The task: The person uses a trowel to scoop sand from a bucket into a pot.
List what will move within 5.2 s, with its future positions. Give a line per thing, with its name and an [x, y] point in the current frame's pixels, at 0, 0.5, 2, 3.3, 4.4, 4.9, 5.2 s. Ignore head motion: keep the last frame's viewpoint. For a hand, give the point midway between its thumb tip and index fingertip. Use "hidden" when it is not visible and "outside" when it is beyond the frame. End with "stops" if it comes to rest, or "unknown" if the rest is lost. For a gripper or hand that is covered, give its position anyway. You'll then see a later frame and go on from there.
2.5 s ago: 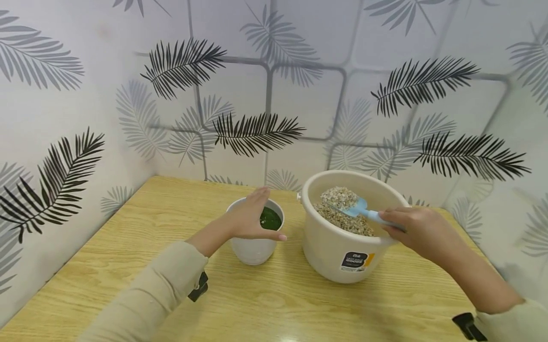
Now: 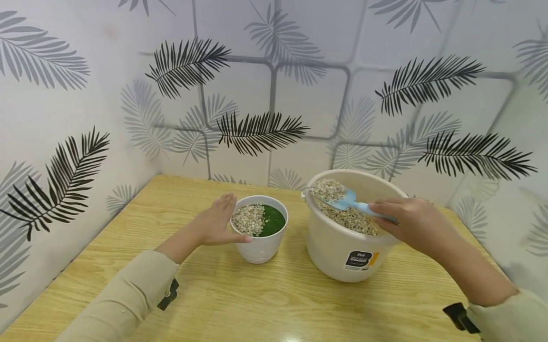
light blue plastic trowel: [351, 202] [343, 200] [299, 212] [273, 211] [278, 215] [274, 211] [274, 208]
right hand: [362, 212] [354, 210] [315, 219] [289, 206] [298, 203] stops

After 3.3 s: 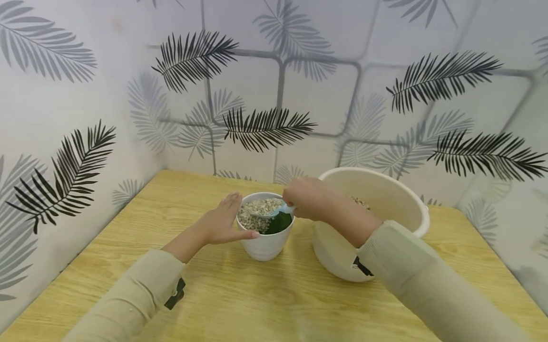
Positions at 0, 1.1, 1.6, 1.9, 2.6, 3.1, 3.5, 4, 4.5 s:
light blue plastic trowel: [281, 209] [286, 213] [282, 209] [282, 206] [282, 204] [284, 200] [302, 192] [323, 193] [343, 195]
right hand: [297, 204] [307, 201] [303, 201] [304, 201] [309, 201] [314, 201] [330, 202] [343, 202] [365, 207]

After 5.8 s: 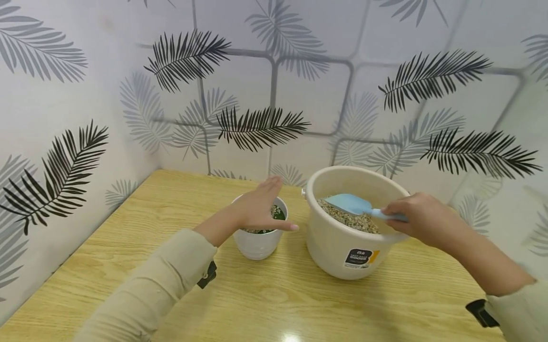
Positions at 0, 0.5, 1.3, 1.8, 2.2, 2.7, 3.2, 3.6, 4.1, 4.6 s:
light blue plastic trowel: [362, 208] [368, 218] [360, 227] [369, 228] [363, 228] [351, 218] [352, 210] [356, 199] [359, 198] [364, 197]
left hand: [289, 199] [300, 196] [314, 196] stops
right hand: [377, 217] [384, 222] [364, 217] [367, 227] [365, 226] [353, 221] [360, 217] [363, 207] [367, 207] [372, 206]

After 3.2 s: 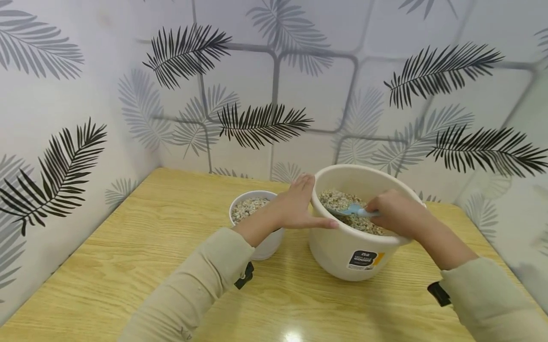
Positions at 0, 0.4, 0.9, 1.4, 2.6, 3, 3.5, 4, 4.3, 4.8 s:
light blue plastic trowel: [356, 210] [361, 199] [363, 197] [369, 197] [372, 197] [372, 203] [372, 206] [370, 210] [370, 209] [358, 209]
right hand: [365, 218] [368, 207] [372, 207] [377, 206] [379, 208] [385, 215] [386, 219] [387, 222] [387, 222] [375, 221]

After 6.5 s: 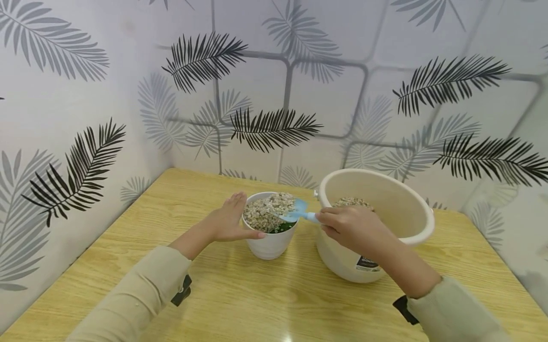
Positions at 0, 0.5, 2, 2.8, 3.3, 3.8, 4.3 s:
light blue plastic trowel: [299, 211] [292, 213] [293, 215] [295, 210] [295, 208] [298, 210] [291, 202]
right hand: [317, 218] [315, 219] [317, 210] [319, 206] [322, 207] [324, 208] [314, 201]

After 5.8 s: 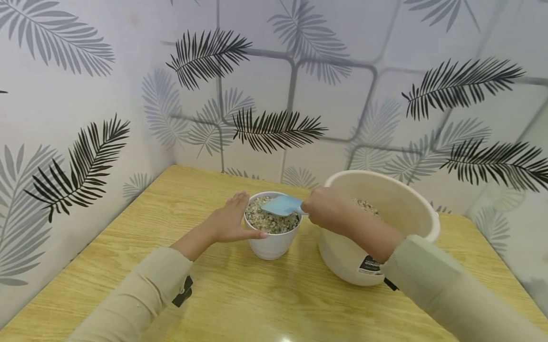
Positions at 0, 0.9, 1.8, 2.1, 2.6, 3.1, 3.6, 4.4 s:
light blue plastic trowel: [288, 205] [277, 205] [281, 207] [284, 213] [286, 221] [291, 218] [294, 218] [323, 197]
right hand: [313, 211] [299, 213] [303, 216] [304, 222] [312, 226] [316, 223] [321, 221] [343, 212]

